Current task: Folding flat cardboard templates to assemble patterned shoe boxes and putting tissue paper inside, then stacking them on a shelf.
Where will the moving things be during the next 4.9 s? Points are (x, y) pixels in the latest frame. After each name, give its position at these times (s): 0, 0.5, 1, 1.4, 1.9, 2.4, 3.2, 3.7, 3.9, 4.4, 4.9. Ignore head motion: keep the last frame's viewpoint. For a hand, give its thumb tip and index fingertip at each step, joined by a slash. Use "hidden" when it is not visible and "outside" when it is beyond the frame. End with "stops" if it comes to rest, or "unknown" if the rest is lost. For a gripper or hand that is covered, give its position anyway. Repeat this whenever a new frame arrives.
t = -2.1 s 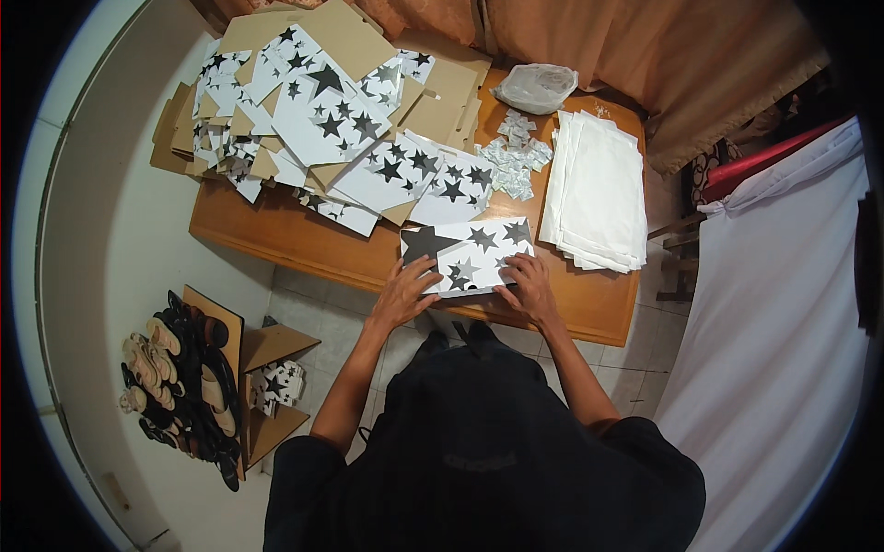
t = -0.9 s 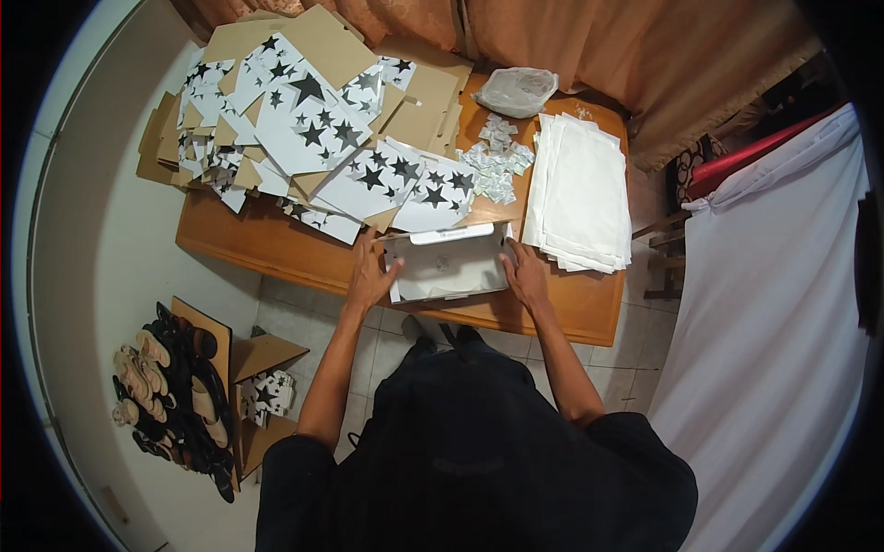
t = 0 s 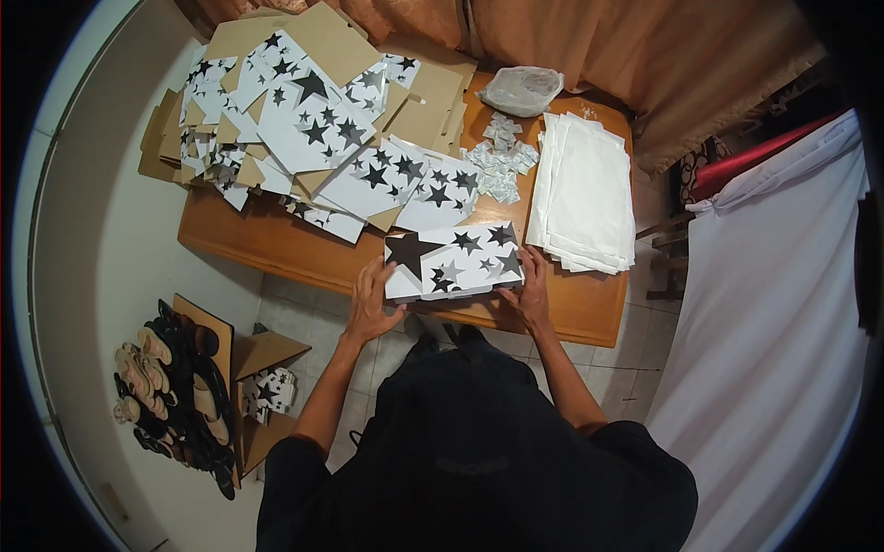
star-patterned shoe box: (453, 262) (446, 268) (449, 261) (449, 264) (450, 264) (450, 263) (455, 264) (459, 265) (463, 269) (476, 264) (490, 228)
left hand: (404, 303)/(391, 263) (433, 307)/(438, 290) (438, 301)/(442, 286) (439, 304)/(443, 291) (442, 304)/(444, 292) (446, 305)/(447, 295) (453, 311)/(460, 289) (445, 296)/(461, 275) (452, 294)/(466, 275) (464, 283)/(475, 259) (571, 335)/(562, 292)
right hand: (498, 290)/(524, 248) (496, 297)/(508, 262) (472, 298)/(467, 285) (474, 301)/(468, 291) (468, 309)/(463, 295) (466, 304)/(462, 295) (477, 296)/(477, 278) (532, 235)/(517, 236) (530, 237)/(510, 235) (532, 236)/(524, 232) (562, 232)/(555, 215)

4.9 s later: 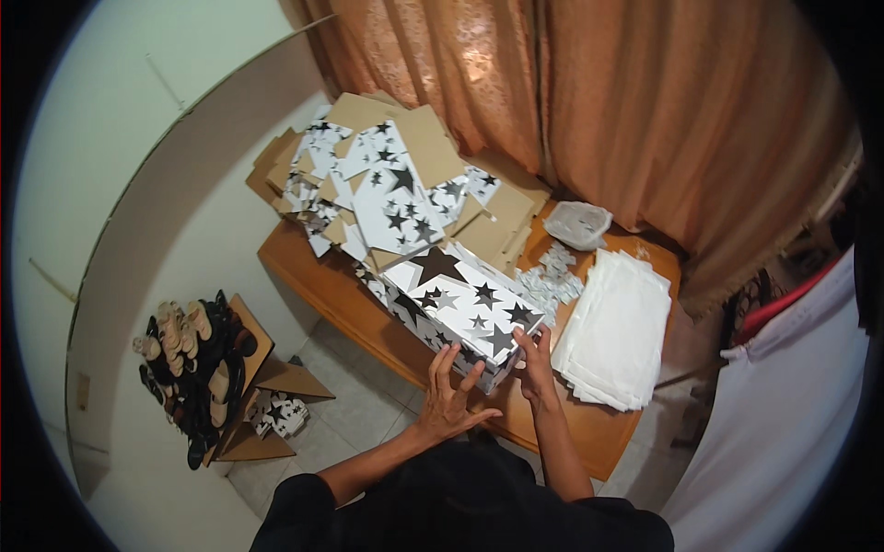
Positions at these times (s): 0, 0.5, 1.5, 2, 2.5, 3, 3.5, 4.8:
star-patterned shoe box: (460, 312) (341, 334) (164, 502) (130, 501) hidden hidden hidden hidden
left hand: (500, 411)/(483, 363) (322, 448)/(257, 414) unknown
right hand: (517, 331)/(529, 322) (333, 429)/(347, 364) (149, 540)/(127, 519) unknown

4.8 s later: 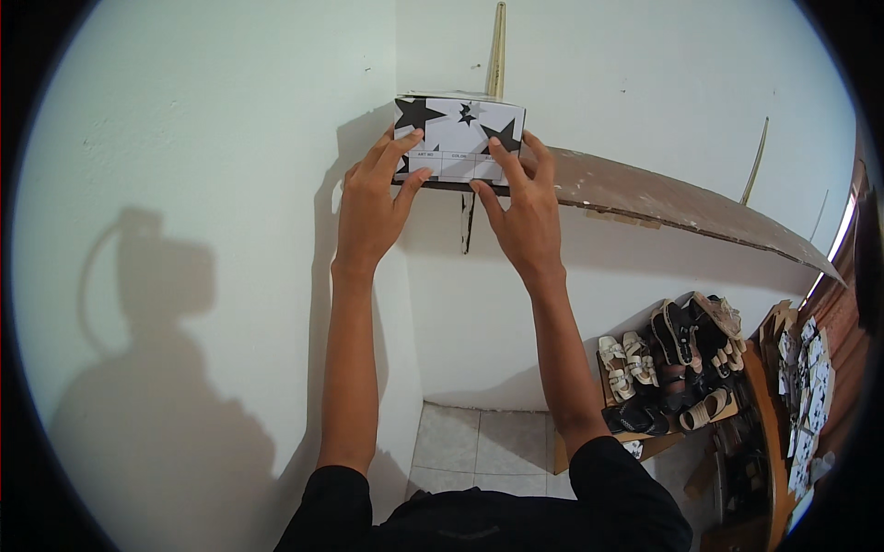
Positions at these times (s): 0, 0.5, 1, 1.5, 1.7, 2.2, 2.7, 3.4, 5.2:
left hand: (429, 175)/(418, 136) (426, 169)/(415, 142) (425, 163)/(409, 134) (417, 176)/(403, 147) (407, 212)/(392, 187) (592, 423)/(591, 423) (768, 474)/(763, 472) (818, 429)/(817, 429) (833, 367)/(830, 365)
right hand: (478, 185)/(496, 140) (472, 196)/(490, 168) (459, 187)/(489, 156) (445, 194)/(476, 158) (453, 246)/(471, 206) (635, 438)/(643, 422) (768, 513)/(771, 507) unknown

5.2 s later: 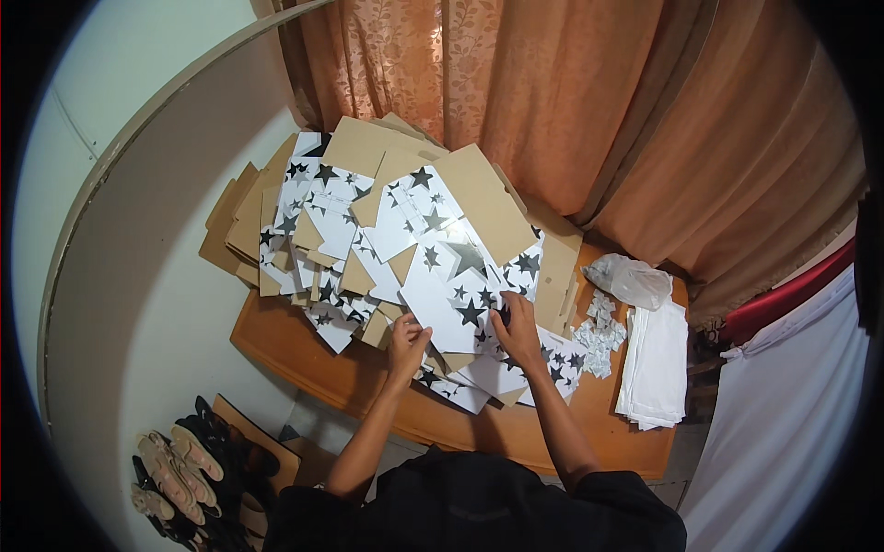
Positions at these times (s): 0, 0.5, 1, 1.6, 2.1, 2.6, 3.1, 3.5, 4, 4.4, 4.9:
star-patterned cardboard box template: (453, 251) (469, 258) (502, 282) (528, 292) (616, 319) (682, 406) (671, 446) (676, 440) (645, 427) (650, 416) (657, 419)
left hand: (428, 331)/(415, 317) (466, 331)/(455, 325) (525, 348)/(496, 315) (573, 371)/(546, 320) (635, 392)/(630, 382) (678, 477)/(676, 474) (689, 501)/(688, 492) (677, 508)/(697, 486) (661, 468)/(649, 443) (653, 465)/(658, 434) (682, 466)/(689, 433)
right hand: (492, 316)/(503, 296) (476, 369)/(503, 317) (546, 380)/(543, 354) (592, 398)/(599, 375) (695, 429)/(703, 415) (743, 476)/(747, 465) (733, 491)/(732, 482) (723, 482)/(723, 472) (702, 468)/(704, 456) (705, 462)/(716, 444) (694, 460)/(704, 437)

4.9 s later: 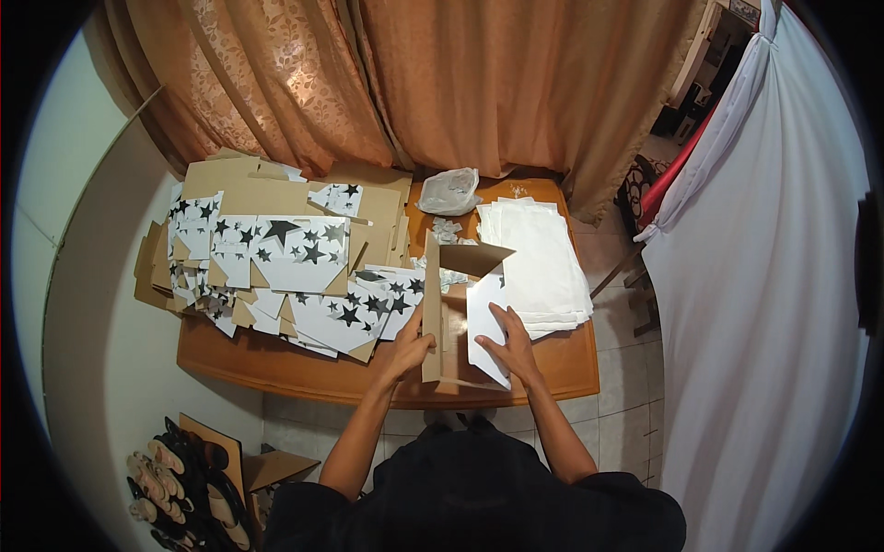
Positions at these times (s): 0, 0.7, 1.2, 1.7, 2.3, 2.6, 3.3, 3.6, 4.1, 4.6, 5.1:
star-patterned cardboard box template: (467, 312) (496, 302) (484, 296) (469, 284) (474, 292) (475, 291) (473, 300) (473, 310) (465, 310) (461, 310) (451, 307)
left hand: (430, 346)/(432, 303) (484, 354)/(464, 292) (484, 324)/(466, 283) (473, 312)/(452, 273) (481, 324)/(457, 285) (480, 322)/(461, 284) (492, 362)/(457, 287) (483, 367)/(458, 297) (470, 369)/(455, 299) (459, 367)/(454, 296) (435, 358)/(468, 291)
right hand: (477, 342)/(491, 310) (511, 309)/(523, 280) (501, 314)/(513, 282) (490, 321)/(497, 288) (491, 311)/(503, 278) (491, 312)/(505, 280) (493, 316)/(517, 291) (487, 327)/(505, 311) (478, 337)/(499, 319) (499, 324)/(523, 309) (518, 331)/(499, 298)

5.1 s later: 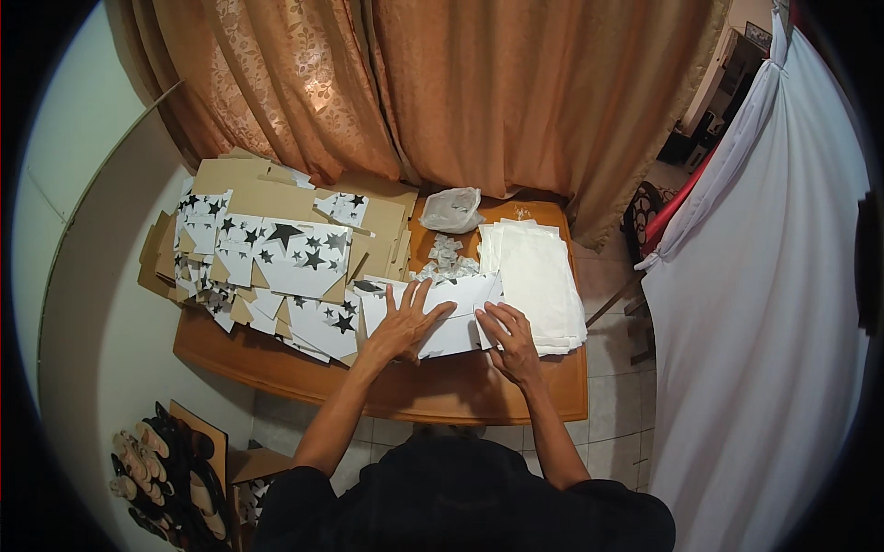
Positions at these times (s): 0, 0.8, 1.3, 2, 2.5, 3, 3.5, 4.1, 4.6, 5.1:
star-patterned cardboard box template: (434, 317) (431, 313) (431, 315) (430, 315) (432, 314) (432, 315) (433, 308) (430, 306) (430, 297) (449, 277)
left hand: (416, 365)/(453, 303) (408, 357)/(446, 298) (404, 356)/(448, 299) (407, 355)/(448, 299) (441, 354)/(452, 296) (446, 321)/(444, 285) (446, 319)/(442, 286) (442, 314)/(442, 282) (449, 309)/(443, 275) (389, 301)/(373, 275)
right hand: (497, 346)/(480, 312) (487, 345)/(466, 325) (485, 350)/(461, 328) (484, 347)/(463, 327) (490, 345)/(466, 318) (488, 349)/(464, 326) (456, 348)/(470, 313) (479, 345)/(471, 314) (477, 341)/(476, 311) (488, 330)/(496, 301)

